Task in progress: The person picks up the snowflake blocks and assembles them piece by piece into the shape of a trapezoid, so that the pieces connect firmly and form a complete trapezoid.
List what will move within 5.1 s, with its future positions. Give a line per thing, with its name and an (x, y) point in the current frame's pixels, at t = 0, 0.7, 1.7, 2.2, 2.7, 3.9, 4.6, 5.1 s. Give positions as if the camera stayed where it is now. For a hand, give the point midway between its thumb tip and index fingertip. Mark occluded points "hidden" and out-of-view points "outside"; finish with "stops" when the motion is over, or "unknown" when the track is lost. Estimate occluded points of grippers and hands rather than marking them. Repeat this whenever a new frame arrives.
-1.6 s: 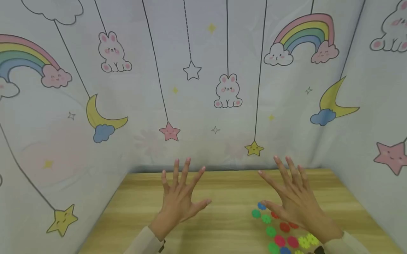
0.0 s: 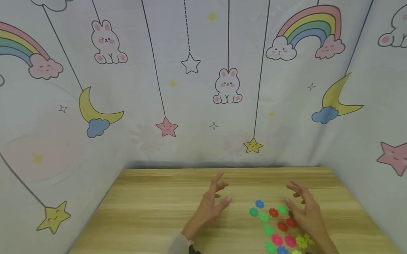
teal snowflake block: (254, 212) (254, 212) (252, 214) (244, 201) (236, 192) (242, 194) (246, 200) (247, 202)
light green snowflake block: (282, 210) (282, 210) (286, 208) (287, 200) (279, 194) (263, 190) (255, 195) (254, 198)
left hand: (222, 184) (239, 194) (250, 208) (241, 198) (234, 188) (240, 187) (244, 192) (246, 194)
right hand: (282, 188) (278, 197) (280, 199) (282, 194) (275, 191) (261, 188) (253, 194) (253, 197)

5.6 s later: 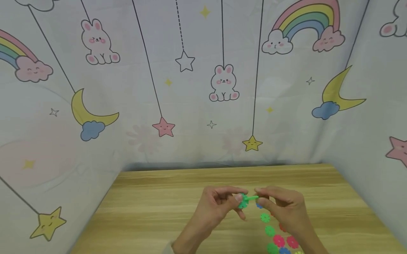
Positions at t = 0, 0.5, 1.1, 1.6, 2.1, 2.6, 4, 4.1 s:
teal snowflake block: (243, 202) (237, 196) (236, 195) (236, 195) (235, 195) (230, 191) stops
light green snowflake block: (252, 198) (246, 193) (245, 191) (245, 192) (245, 191) (239, 188) stops
blue snowflake block: (259, 206) (259, 206) (259, 203) (261, 204) (256, 196) (253, 193) (251, 186) (251, 186)
left hand: (241, 194) (235, 189) (234, 188) (234, 188) (233, 188) (228, 186) stops
right hand: (253, 194) (258, 187) (253, 198) (252, 200) (249, 194) (246, 191) (247, 183) (247, 183)

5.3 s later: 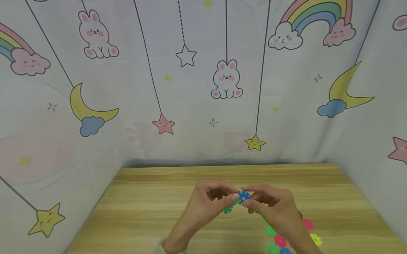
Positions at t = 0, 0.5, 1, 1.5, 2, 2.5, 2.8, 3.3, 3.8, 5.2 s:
teal snowflake block: (227, 208) (222, 210) (218, 206) (218, 208) (218, 208) (218, 207) (217, 207) (216, 205) (216, 209) (221, 218)
blue snowflake block: (244, 198) (238, 198) (233, 194) (233, 195) (232, 195) (233, 194) (231, 194) (230, 192) (232, 195) (239, 206)
red snowflake block: hidden hidden (276, 212) (276, 212) (277, 211) (276, 211) (267, 203) (258, 193) (254, 193) (246, 202)
left hand: (235, 194) (232, 193) (227, 190) (227, 190) (227, 190) (227, 190) (226, 189) (224, 187) (226, 189) (234, 199)
right hand: (240, 195) (244, 189) (261, 189) (266, 206) (269, 209) (268, 211) (258, 202) (251, 189) (249, 190) (241, 198)

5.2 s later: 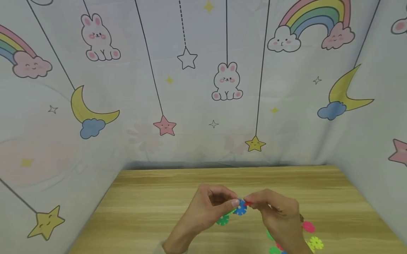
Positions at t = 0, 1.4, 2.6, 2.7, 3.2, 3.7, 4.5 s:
blue snowflake block: (240, 207) (235, 211) stops
red snowflake block: (248, 203) (242, 201) (240, 200) (240, 200) (242, 201) stops
light green snowflake block: (267, 220) (267, 220) (267, 220) (267, 220) (269, 219) (266, 216) (261, 201)
right hand: (243, 199) (240, 199) (264, 210) (262, 213) (260, 216) (260, 212) (258, 197)

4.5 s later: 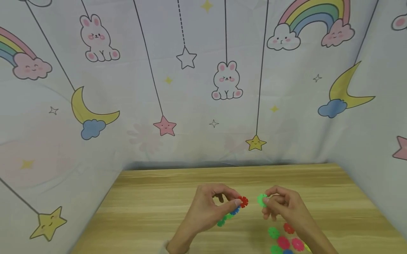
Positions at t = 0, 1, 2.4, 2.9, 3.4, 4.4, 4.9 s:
teal snowflake block: (221, 222) (222, 225) hidden (226, 234) (223, 230) (216, 228) (214, 228)
blue snowflake block: (235, 210) (237, 214) (234, 203) (238, 220) (236, 219) (230, 217) (230, 217)
red snowflake block: (244, 202) (245, 205) hidden (246, 212) (244, 210) (239, 209) (239, 208)
light green snowflake block: (262, 200) (255, 199) (251, 196) (252, 206) (251, 206) (245, 204) (246, 204)
light green snowflake block: (274, 233) (274, 233) (274, 233) (274, 233) (274, 233) (273, 231) (269, 220)
right hand: (258, 196) (254, 196) (249, 195) (250, 205) (260, 200) (263, 227) (261, 218)

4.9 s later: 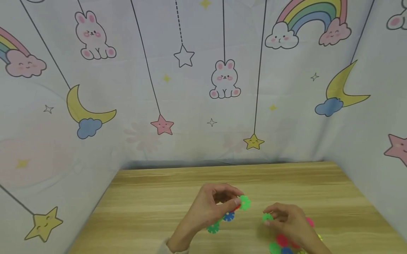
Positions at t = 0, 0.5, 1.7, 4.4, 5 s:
teal snowflake block: (213, 227) (212, 227) (212, 231) outside (225, 251)
light green snowflake block: (221, 220) (220, 220) (220, 224) (228, 248) (229, 242)
blue snowflake block: (228, 215) (228, 215) (228, 218) (233, 238) (232, 232)
red snowflake block: (237, 207) (237, 207) (238, 209) (236, 228) (235, 223)
light green snowflake block: (244, 202) (244, 202) (245, 205) (241, 217) (241, 212)
light green snowflake block: (267, 218) (261, 209) (254, 207) (251, 214) (250, 208)
pink snowflake block: hidden hidden hidden outside (268, 207)
left hand: (238, 197) (237, 197) (238, 199) (242, 215) (241, 210)
right hand: (259, 216) (255, 205) (250, 208) (271, 252) (261, 204)

